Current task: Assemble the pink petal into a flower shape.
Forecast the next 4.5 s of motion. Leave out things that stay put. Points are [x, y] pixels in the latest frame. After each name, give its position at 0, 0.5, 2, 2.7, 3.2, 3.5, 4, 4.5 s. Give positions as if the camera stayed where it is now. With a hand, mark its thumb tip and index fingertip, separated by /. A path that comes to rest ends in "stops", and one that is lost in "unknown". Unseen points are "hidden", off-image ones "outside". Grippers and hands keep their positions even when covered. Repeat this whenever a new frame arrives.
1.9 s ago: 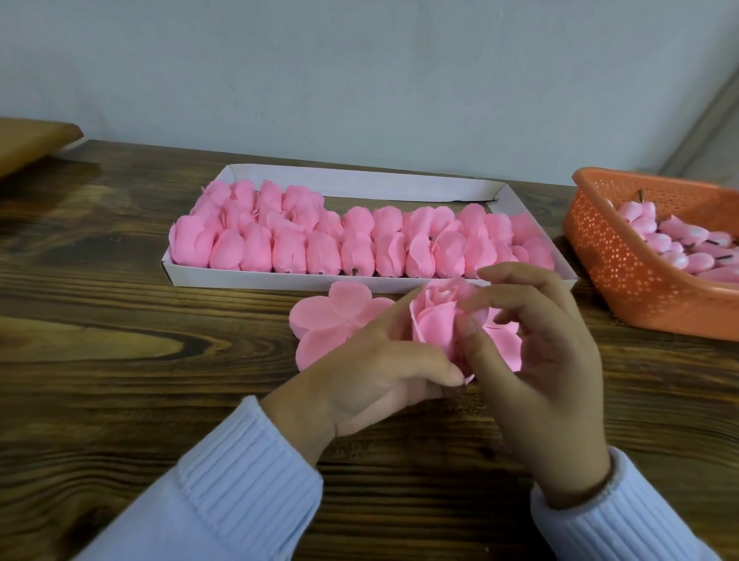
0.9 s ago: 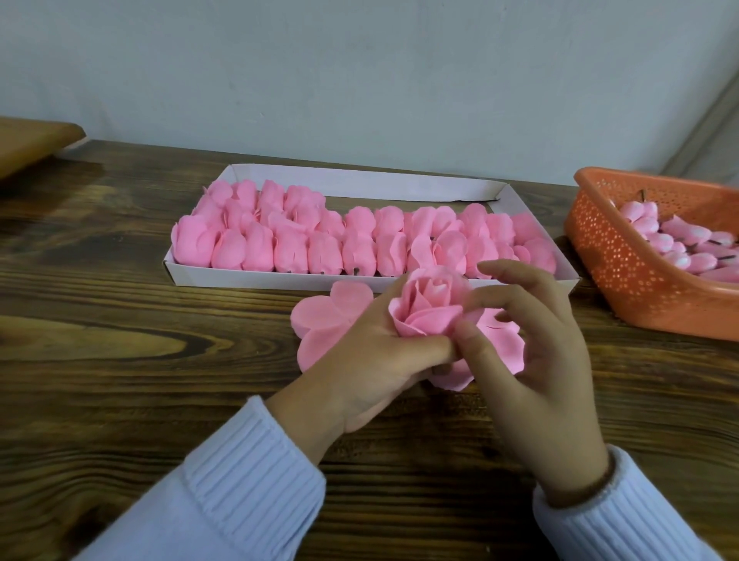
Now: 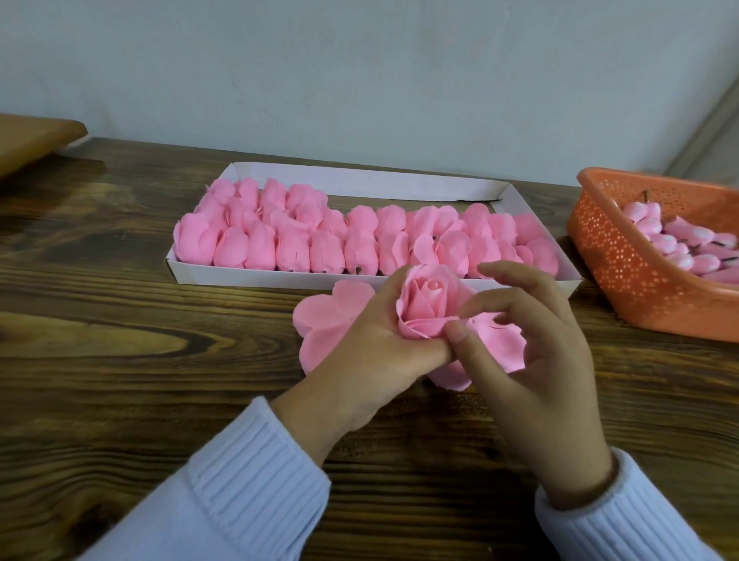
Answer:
pink foam rose: [431, 302] [433, 304] [425, 296] [433, 301] [442, 314] [439, 310] [415, 298] [438, 310]
left hand: [457, 346]/[458, 283] [448, 347]/[459, 287] [458, 330]/[437, 268] [476, 336]/[451, 263] [489, 346]/[470, 281] [476, 340]/[469, 298] [482, 330]/[456, 245] [503, 351]/[477, 277]
right hand: [449, 322]/[454, 312] [449, 328]/[433, 304] [454, 325]/[438, 308] [473, 336]/[444, 323] [480, 331]/[450, 327] [494, 315]/[480, 310] [427, 342]/[427, 369] [446, 326]/[394, 293]

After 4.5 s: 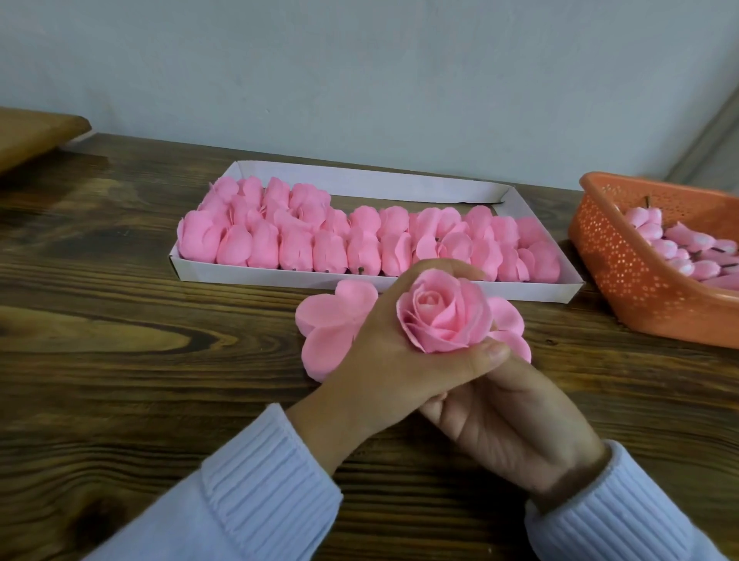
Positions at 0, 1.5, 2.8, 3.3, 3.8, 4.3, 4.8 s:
pink foam rose: [442, 311] [440, 312] [434, 314] [439, 319] [435, 327] [430, 315] [416, 314]
left hand: [507, 353]/[481, 279] [484, 341]/[475, 306] [493, 330]/[490, 300] [504, 347]/[501, 310] [501, 351]/[500, 326] [503, 356]/[475, 313] [479, 333]/[474, 320]
right hand: [451, 327]/[398, 294] [469, 321]/[472, 307] [433, 325]/[400, 348] [450, 320]/[395, 291] [442, 325]/[397, 292] [500, 316]/[485, 291] [477, 317]/[446, 316]

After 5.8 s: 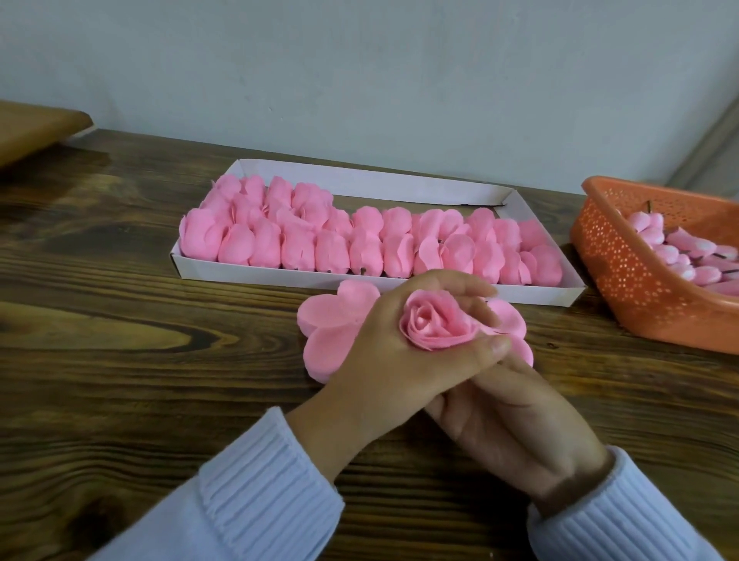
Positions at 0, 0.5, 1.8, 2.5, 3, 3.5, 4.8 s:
pink foam rose: [436, 320] [424, 303] [395, 290] [409, 295] [408, 292] [410, 296] [410, 301]
left hand: [501, 341]/[500, 298] [494, 319]/[497, 302] [466, 294]/[444, 296] [480, 306]/[477, 291] [467, 291]/[477, 280] [486, 305]/[482, 291] [471, 296]/[480, 288]
right hand: [443, 343]/[400, 309] [448, 327]/[405, 308] [418, 323]/[383, 304] [425, 320]/[390, 289] [432, 308]/[393, 290] [426, 303]/[389, 301] [423, 314]/[390, 295]

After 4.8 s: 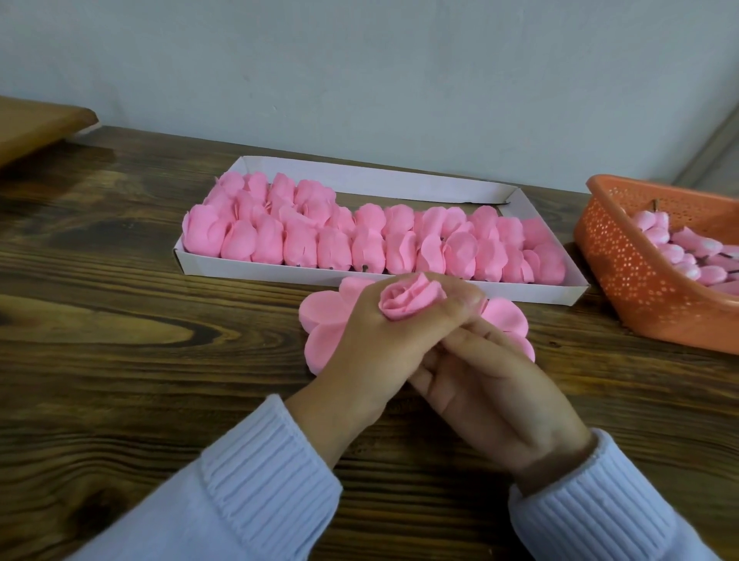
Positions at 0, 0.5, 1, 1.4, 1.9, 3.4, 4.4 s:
pink foam rose: [411, 297] [408, 294] [408, 295] [406, 296] [407, 300] [398, 297] [427, 292]
left hand: [473, 293]/[482, 285] [482, 298]/[474, 290] [472, 293]/[485, 287] [474, 292]/[485, 284] [469, 289]/[484, 286] [459, 279]/[476, 285] [461, 287]/[444, 272]
right hand: [424, 311]/[391, 292] [426, 303]/[400, 305] [426, 322]/[387, 295] [424, 320]/[393, 294] [428, 324]/[396, 287] [425, 315]/[399, 285] [438, 310]/[449, 303]

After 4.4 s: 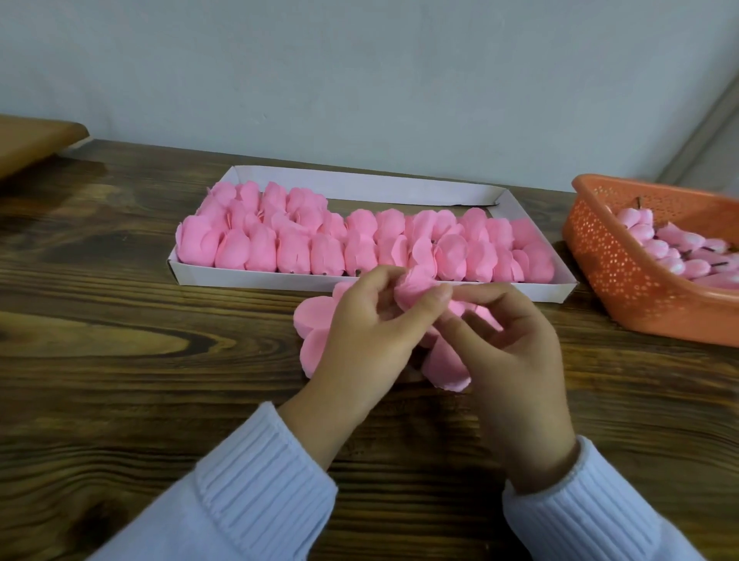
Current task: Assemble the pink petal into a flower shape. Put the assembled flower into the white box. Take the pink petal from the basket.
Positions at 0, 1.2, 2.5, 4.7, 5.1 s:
pink foam rose: [417, 294] [363, 177] [330, 202] stops
left hand: [450, 288]/[433, 274] [360, 173]/[362, 172] [342, 134]/[317, 160] [416, 320]/[427, 311] [413, 321]/[427, 308]
right hand: [429, 311]/[439, 304] [430, 331]/[412, 320] [417, 335]/[402, 328] [643, 307]/[638, 303] [573, 215]/[578, 216]

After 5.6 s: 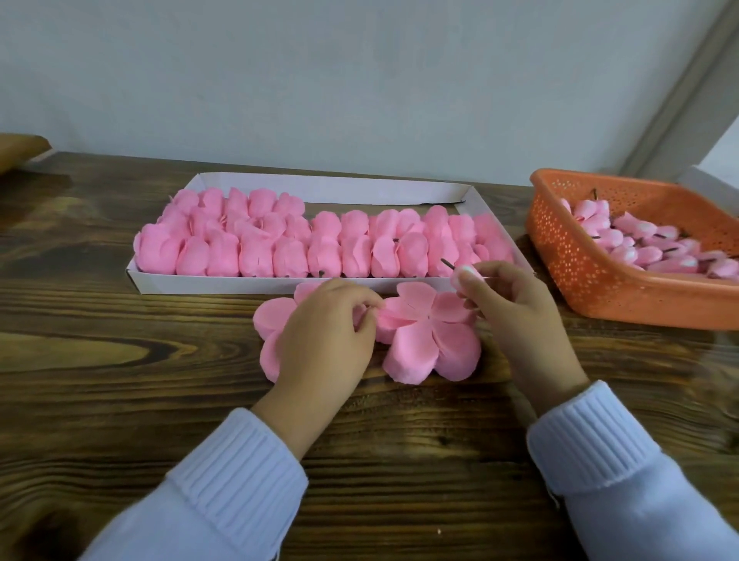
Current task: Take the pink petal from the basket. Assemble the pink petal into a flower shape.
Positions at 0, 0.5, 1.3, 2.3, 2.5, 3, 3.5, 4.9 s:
pink bud core with stem: [469, 279] [458, 281] [465, 272] [469, 296] [431, 317] [428, 318] hidden [362, 301]
pink five-lobed petal sheet: [430, 323] [406, 306] [423, 314] [400, 312] [378, 311] [392, 311] [413, 320] [360, 308]
left hand: [367, 306]/[385, 299] [382, 279]/[385, 283] [429, 315]/[438, 311] [396, 274]/[420, 283] [348, 291]/[386, 329] [409, 304]/[424, 278] [395, 268]/[396, 224] [410, 308]/[391, 271]
right hand: [462, 270]/[458, 277] [448, 279]/[442, 278] [476, 275]/[448, 264] [446, 290]/[450, 271] [407, 319]/[413, 300] [403, 321]/[412, 303] [407, 334]/[394, 293] [420, 263]/[402, 273]

